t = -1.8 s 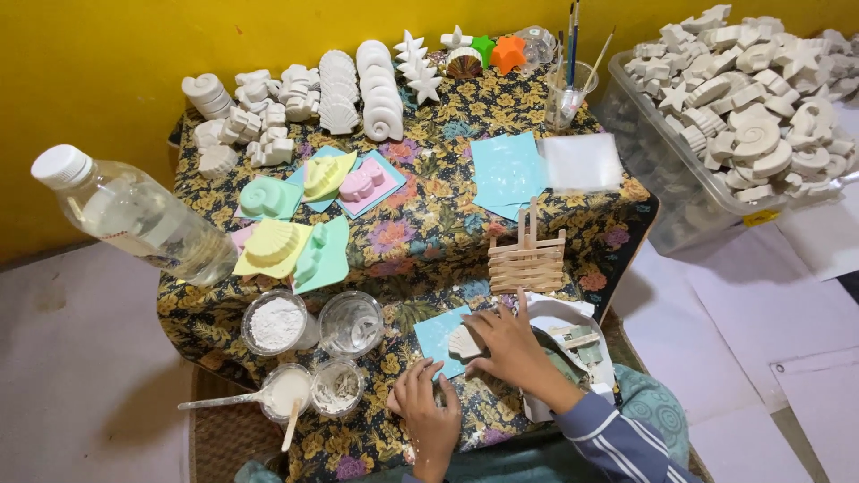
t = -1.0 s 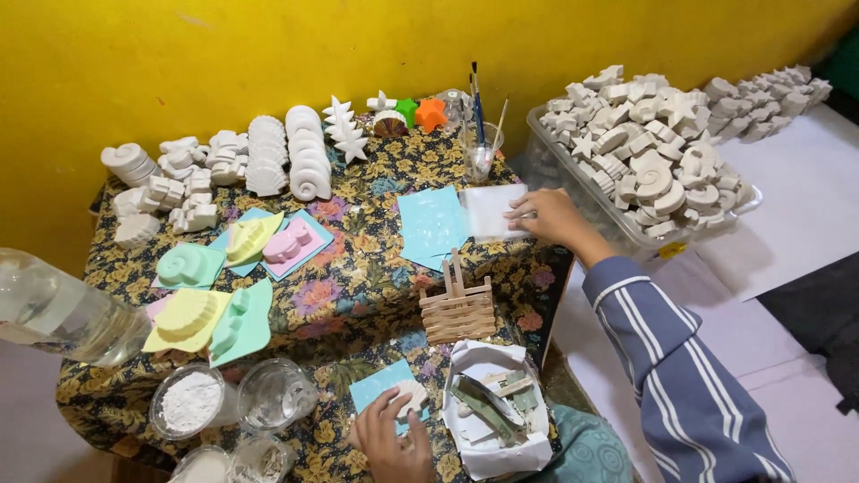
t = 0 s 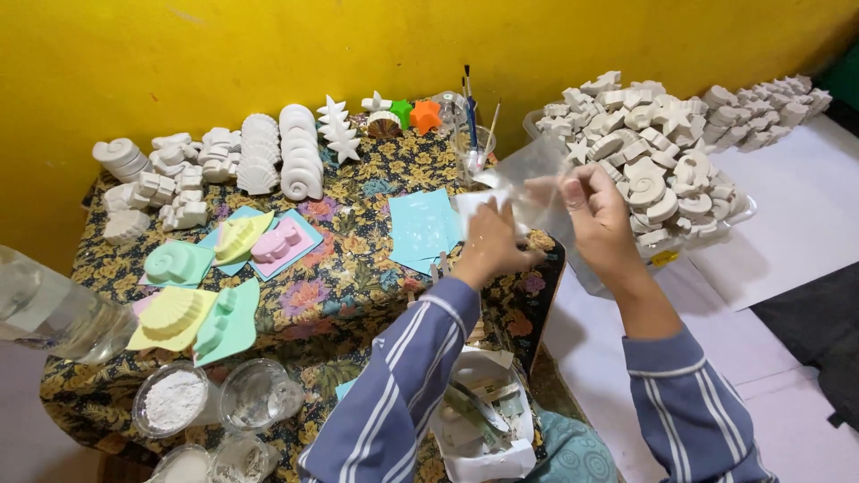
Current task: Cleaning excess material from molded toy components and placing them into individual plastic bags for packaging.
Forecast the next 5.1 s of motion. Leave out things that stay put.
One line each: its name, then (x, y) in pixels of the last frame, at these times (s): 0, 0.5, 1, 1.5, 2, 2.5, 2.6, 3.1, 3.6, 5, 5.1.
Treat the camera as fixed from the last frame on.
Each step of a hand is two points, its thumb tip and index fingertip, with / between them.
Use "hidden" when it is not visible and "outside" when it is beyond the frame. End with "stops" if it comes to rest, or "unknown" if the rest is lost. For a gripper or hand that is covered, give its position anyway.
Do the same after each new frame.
white plaster scallop shell: (386, 404) (386, 404) (386, 404) (386, 404) (386, 404) (386, 404) (386, 404) (386, 404) (386, 404) (443, 370) (446, 377)
clear plastic bag: (534, 181) (493, 367) (353, 380) (371, 378) (346, 407) (340, 427) (321, 429) (359, 443) (376, 443) (384, 440) (386, 438)
left hand: (548, 258)/(510, 201) (442, 393)/(448, 365) (350, 436)/(344, 459) (362, 462)/(368, 469) (360, 452)/(362, 460) (385, 471)/outside (381, 467)/outside outside/(377, 452) (339, 454)/(339, 454) (369, 445)/(367, 445) (369, 446)/(364, 443)
right hand: (566, 181)/(561, 191) (567, 327)/(533, 311) (395, 453)/(435, 382) (379, 471)/(375, 453) (382, 475)/(378, 458) (388, 481)/(360, 443) (393, 464)/(372, 421) (404, 469)/(372, 446) (408, 417)/(403, 392) (438, 397)/(437, 334) (443, 400)/(432, 352)

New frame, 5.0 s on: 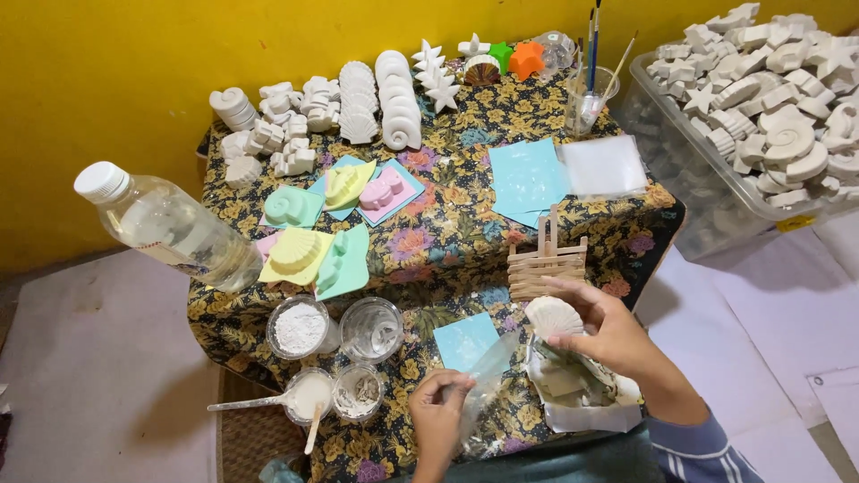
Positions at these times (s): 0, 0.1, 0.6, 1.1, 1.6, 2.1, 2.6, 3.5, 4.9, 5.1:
white plaster scallop shell: (553, 318) (558, 324) (553, 350) (523, 357) (511, 372) (497, 373) (492, 364) (498, 353) (503, 345) (499, 346)
clear plastic bag: (486, 380) (487, 377) (496, 381) (500, 397) (502, 403) (491, 388) (490, 377) (496, 350) (520, 295) (524, 300)
left hand: (471, 382)/(469, 382) (470, 383)/(467, 380) (475, 393)/(470, 391) (479, 380)/(479, 376) (473, 365)/(495, 356) (463, 348)/(485, 337) (458, 342)/(480, 329) (466, 336)/(470, 343) (484, 347)/(481, 331) (469, 341)/(477, 327)
right hand: (549, 343)/(546, 283) (556, 345)/(544, 299) (552, 351)/(528, 346) (521, 373)/(501, 339) (507, 373)/(503, 340) (501, 376)/(482, 337) (503, 349)/(493, 338) (527, 334)/(521, 333) (521, 323)/(506, 322) (529, 322)/(510, 324)

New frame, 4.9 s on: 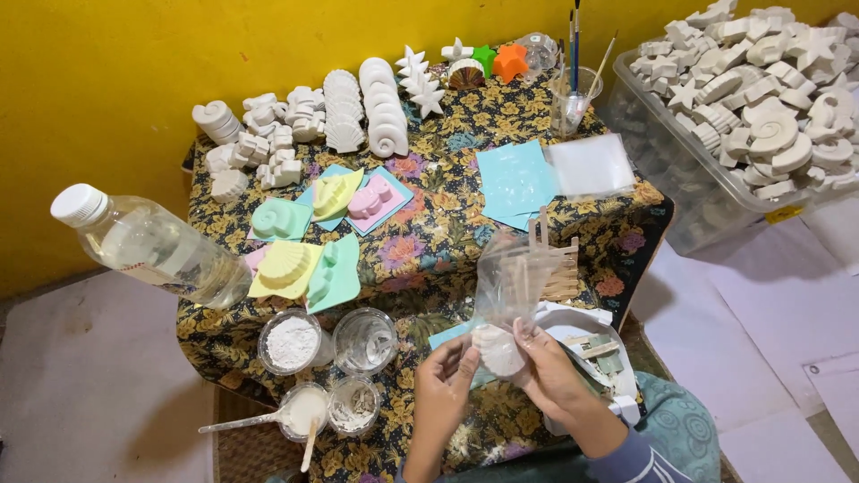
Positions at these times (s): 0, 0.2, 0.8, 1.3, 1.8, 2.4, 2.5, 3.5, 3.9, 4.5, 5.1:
white plaster scallop shell: (498, 349) (494, 350) (476, 348) (470, 361) (476, 368) (471, 357) (469, 359) (482, 361) (481, 362) (487, 367) (487, 370)
clear plastic bag: (513, 298) (517, 303) (500, 320) (503, 332) (516, 349) (484, 327) (484, 327) (501, 337) (509, 335) (512, 348) (505, 357)
small strip of paint pots: hidden hidden hidden hidden hidden hidden hidden (567, 138) (561, 315) (527, 337) hidden
left hand: (479, 352)/(475, 336) (464, 346)/(471, 332) (470, 354)/(465, 344) (460, 360)/(462, 353) (476, 366)/(481, 354) (453, 353)/(472, 338) (451, 350)/(480, 340) (463, 352)/(484, 337) (466, 354)/(485, 339) (465, 349)/(494, 332) (466, 352)/(494, 337)
right hand: (516, 326)/(501, 325) (524, 324)/(504, 328) (489, 358)/(486, 336) (569, 339)/(569, 328) (579, 315)/(559, 316) (581, 75)/(581, 77) (591, 74)/(593, 88) (554, 143)/(550, 139) (578, 321)/(568, 307) (532, 353)/(515, 345) (509, 343)/(507, 341)

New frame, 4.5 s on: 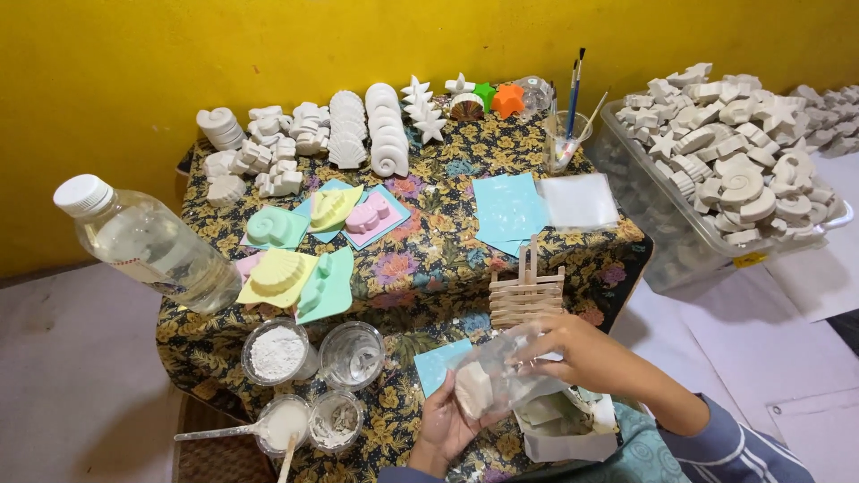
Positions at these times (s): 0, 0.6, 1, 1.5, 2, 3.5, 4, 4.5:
clear plastic bag: (499, 370) (492, 379) (495, 383) (491, 379) (497, 377) (499, 384) (501, 393) (523, 383)
left hand: (452, 370)/(481, 354) (453, 373)/(481, 360) (454, 371)/(485, 353) (455, 378)/(475, 366) (474, 389)/(482, 363) (464, 378)/(474, 367) (472, 390)/(479, 371) (480, 386)/(488, 363)
right hand: (521, 376)/(504, 367) (498, 365)/(496, 363) (497, 364)/(496, 365) (494, 368)/(490, 352) (492, 370)/(489, 352) (521, 368)/(486, 357) (540, 394)/(519, 385) (550, 363)/(514, 350)

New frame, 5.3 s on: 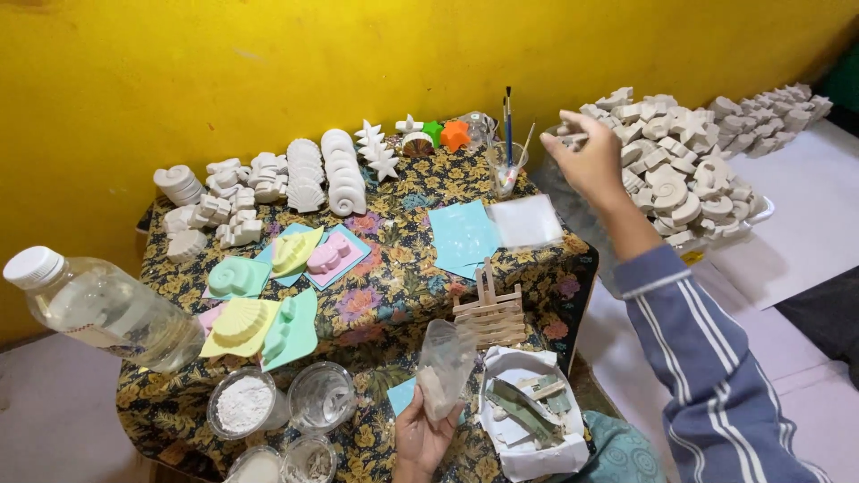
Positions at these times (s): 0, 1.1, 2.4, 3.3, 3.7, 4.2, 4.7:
white plaster scallop shell: (434, 393) (452, 398) (458, 403) (443, 413) (446, 411) (444, 414) (453, 416)
clear plastic bag: (444, 366) (491, 381) (491, 381) (446, 399) stops
thin wooden paintbrush: (523, 150) (516, 370) (477, 366) hidden hidden (426, 411) (435, 408)
left hand: (416, 388)/(433, 370) (443, 399)/(441, 374) (446, 397)/(454, 372) (430, 408)/(427, 396) (432, 397)/(432, 397) (409, 387)/(412, 404) (447, 415)/(426, 368)
right hand: (546, 138)/(562, 112) (566, 365)/(571, 359) (522, 346)/(518, 335) (438, 393)/(429, 390) (459, 389)/(454, 387) (460, 369)/(456, 378) (460, 364)/(472, 382)

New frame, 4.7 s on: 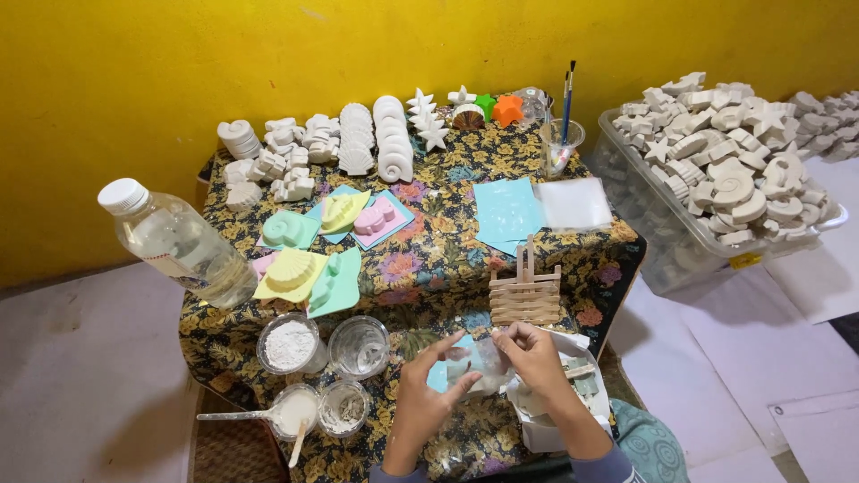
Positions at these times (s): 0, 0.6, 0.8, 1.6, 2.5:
left hand: (480, 377)/(463, 330) (469, 364)/(466, 362) (467, 357)/(467, 356) (440, 344)/(436, 373) (464, 355)/(459, 369)
right hand: (495, 334)/(504, 351) (472, 368)/(486, 317) (472, 361)/(486, 315) (495, 349)/(477, 341) (468, 337)/(484, 356)

